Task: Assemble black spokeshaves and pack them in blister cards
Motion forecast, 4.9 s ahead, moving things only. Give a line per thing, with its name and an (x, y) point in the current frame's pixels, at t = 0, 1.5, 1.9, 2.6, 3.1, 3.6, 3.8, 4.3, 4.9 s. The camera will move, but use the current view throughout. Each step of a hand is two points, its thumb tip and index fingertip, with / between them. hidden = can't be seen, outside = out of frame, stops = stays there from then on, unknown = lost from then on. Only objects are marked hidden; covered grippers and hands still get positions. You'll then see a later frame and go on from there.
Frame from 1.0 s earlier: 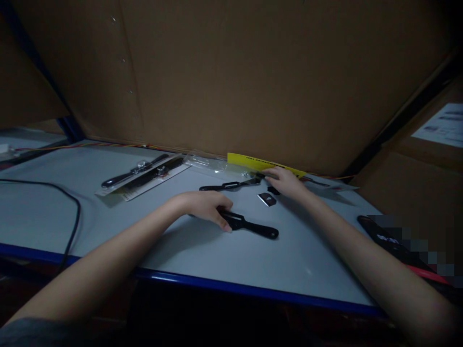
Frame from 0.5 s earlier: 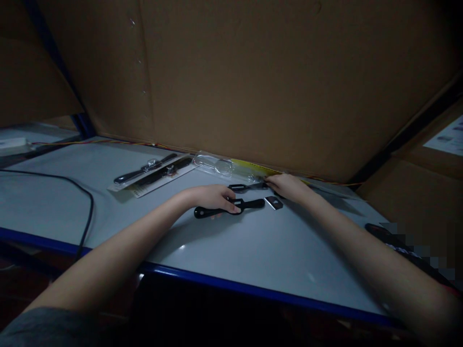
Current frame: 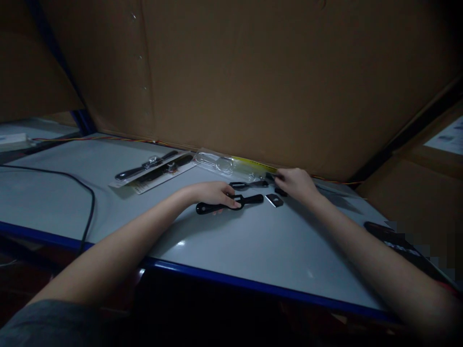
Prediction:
black spokeshave body: (231, 202) (236, 196) (233, 193) (239, 199) (250, 204) (250, 206) stops
silver spokeshave blade: hidden hidden (242, 189) (246, 199) (255, 204) (256, 205) (254, 203) stops
black cap iron: (281, 192) (281, 192) (281, 192) (281, 192) (281, 192) (281, 192) (281, 192) (281, 192) (269, 190)
yellow and white backing card: (333, 190) (314, 197) stops
left hand: (244, 210)/(231, 208) (250, 190)/(249, 190) (244, 190)/(243, 184) (243, 191)/(250, 192) (251, 197)/(260, 196) (260, 211)/(254, 196) (259, 213)/(252, 196) (262, 213)/(254, 197) (255, 211)/(254, 195)
right hand: (277, 178)/(278, 180) (286, 185)/(276, 184) (287, 193)/(281, 189) (273, 182)/(269, 185) (254, 199)/(260, 187) (256, 204)/(262, 185) (257, 200)/(263, 185) (260, 205)/(262, 187) (265, 189)/(266, 186)

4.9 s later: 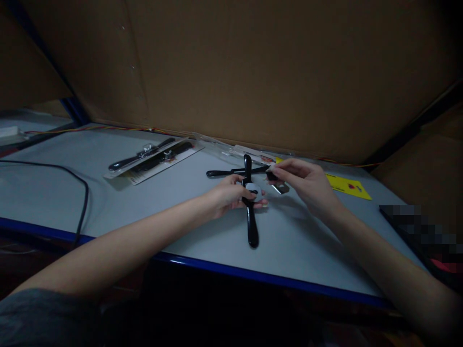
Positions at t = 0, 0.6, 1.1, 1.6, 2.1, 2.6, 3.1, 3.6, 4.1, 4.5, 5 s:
black cap iron: (273, 175) (261, 196) (264, 183) (261, 184) (250, 195) (242, 194) (244, 195) stops
small silver thumbscrew: hidden hidden hidden hidden hidden hidden hidden hidden (263, 172) (250, 188) (248, 190)
yellow and white backing card: (335, 183) (335, 183) (335, 183) (335, 183) (335, 183) (335, 183) (340, 176) (337, 171) (318, 181) stops
yellow and white backing card: (266, 159) (266, 159) (266, 159) (266, 159) (266, 159) (266, 159) (264, 151) (267, 149) (262, 159) stops
left hand: (258, 198)/(257, 182) (260, 199)/(260, 189) (261, 196)/(265, 189) (261, 194)/(259, 187) (249, 183)/(258, 185) (249, 189)/(255, 188) (249, 189)/(251, 186) (247, 190)/(255, 190) (247, 188)/(257, 190) (247, 186)/(258, 187) (247, 185)/(255, 185)
right hand: (269, 175)/(270, 171) (255, 188)/(263, 188) (264, 175)/(272, 175) (260, 176)/(268, 178) (246, 190)/(253, 186) (282, 171)/(283, 173) (288, 167)/(281, 159) (272, 165)/(269, 166) (269, 173)/(269, 179) (257, 187)/(254, 194) (255, 190)/(252, 194)

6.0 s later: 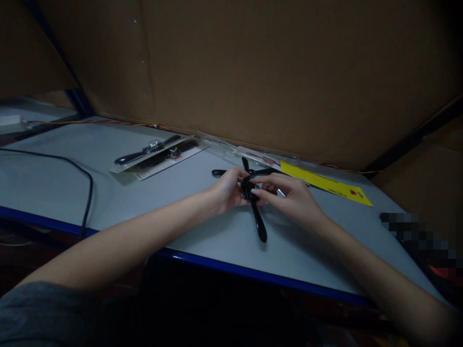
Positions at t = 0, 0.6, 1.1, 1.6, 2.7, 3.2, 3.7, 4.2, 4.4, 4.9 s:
left hand: (250, 179)/(257, 179) (253, 184)/(263, 186) (257, 185)/(265, 186) (252, 176)/(258, 179) (256, 175)/(265, 183) stops
right hand: (256, 191)/(251, 184) (260, 193)/(253, 191) (256, 186)/(258, 184) (259, 189)/(263, 192) (266, 183)/(259, 194) (268, 182)/(263, 193) (268, 182)/(262, 193) (265, 185)/(263, 199) (264, 185)/(265, 198) (262, 189)/(257, 188)

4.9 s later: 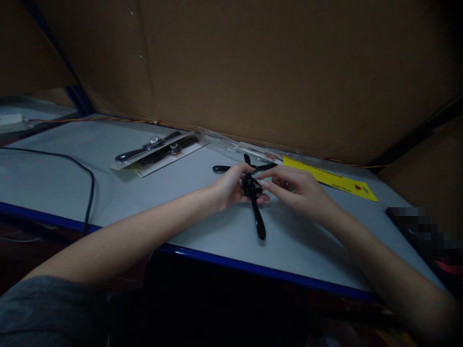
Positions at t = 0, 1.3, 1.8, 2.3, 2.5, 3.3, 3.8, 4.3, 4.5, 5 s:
black spokeshave body: (252, 189) (254, 190) (256, 188) (256, 190) (259, 189) (232, 171) (233, 169) (223, 158) (222, 157) (233, 174)
black cap iron: (254, 188) hidden hidden hidden hidden (235, 169) (236, 167) hidden hidden hidden
clear plastic blister shell: (234, 146) (234, 146) (234, 146) (234, 146) (234, 146) (234, 146) (241, 148) (259, 169) (253, 199) (248, 184)
left hand: (256, 172)/(264, 180) (257, 191)/(269, 183) (264, 197)/(271, 182) (263, 202)/(268, 186) (265, 202)/(264, 180) (246, 163)/(247, 162) (242, 160)/(242, 159) (250, 157)/(246, 153) (249, 164)/(245, 150) (252, 177)/(254, 169)
right hand: (264, 185)/(259, 184) (264, 189)/(256, 188) (266, 186)/(260, 177) (263, 187)/(270, 188) (262, 185)/(272, 192) (293, 167)/(296, 157) (291, 171)/(284, 156) (294, 153)/(289, 151) (296, 155)/(293, 152) (281, 163)/(277, 163)

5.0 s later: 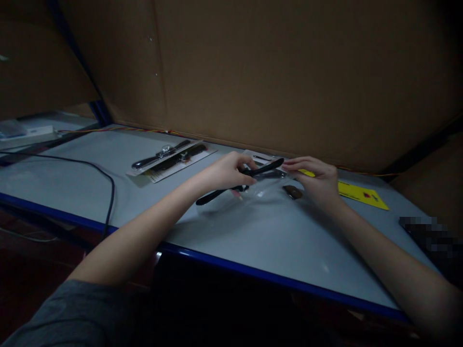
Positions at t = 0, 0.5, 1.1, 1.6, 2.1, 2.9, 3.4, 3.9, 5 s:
black spokeshave body: (241, 180) (246, 176) (242, 187) (246, 188) (235, 178) (235, 192) (240, 201) (235, 189) (236, 192)
clear plastic blister shell: (255, 191) (253, 187) (247, 193) (245, 191) (232, 182) (232, 198) (238, 205) (234, 195) (232, 198)
yellow and white backing card: (351, 192) (351, 192) (351, 192) (351, 192) (342, 177) (354, 172) (370, 166) (341, 133) (369, 119)
left hand: (259, 183)/(261, 176) (253, 183)/(255, 178) (254, 189)/(252, 173) (259, 188)/(252, 186) (250, 172)/(248, 174) (252, 191)/(255, 187) (257, 204)/(259, 197) (248, 192)/(258, 182) (248, 195)/(262, 184)
right hand: (288, 170)/(284, 170) (290, 169)/(284, 167) (290, 170)/(286, 167) (297, 162)/(308, 136) (315, 182)/(307, 174) unknown

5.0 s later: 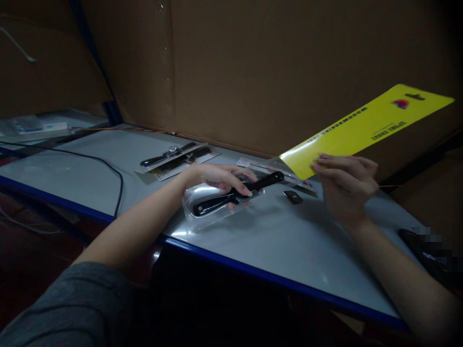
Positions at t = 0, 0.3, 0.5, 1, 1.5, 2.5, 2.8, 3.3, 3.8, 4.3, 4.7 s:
black spokeshave body: (239, 193) (238, 191) (236, 191) (238, 191) (236, 197) (223, 214) hidden hidden hidden hidden hidden
clear plastic blister shell: (235, 197) (234, 195) (233, 196) (236, 197) (233, 202) (210, 216) (201, 229) hidden hidden hidden hidden
yellow and white backing card: (362, 130) (363, 129) (358, 136) (359, 138) (320, 160) (270, 182) (240, 201) (244, 170) (243, 164) (247, 176) (256, 170)
left hand: (251, 196)/(264, 187) (249, 195)/(262, 187) (245, 194)/(259, 183) (244, 193)/(260, 183) (253, 193)/(262, 186) (264, 184)/(265, 193) (260, 195)/(260, 198) (252, 156)/(250, 160) (251, 154)/(246, 152) (255, 170)/(251, 162) (264, 177)/(261, 163)
right hand: (318, 170)/(311, 172) (318, 170)/(311, 172) (318, 172)/(311, 173) (320, 171)/(315, 168) (301, 186)/(294, 175) (303, 168)/(309, 154) (285, 174)/(284, 166) (267, 185)/(254, 191) (252, 200)/(250, 203) (254, 198)/(249, 206) (256, 194)/(248, 197)

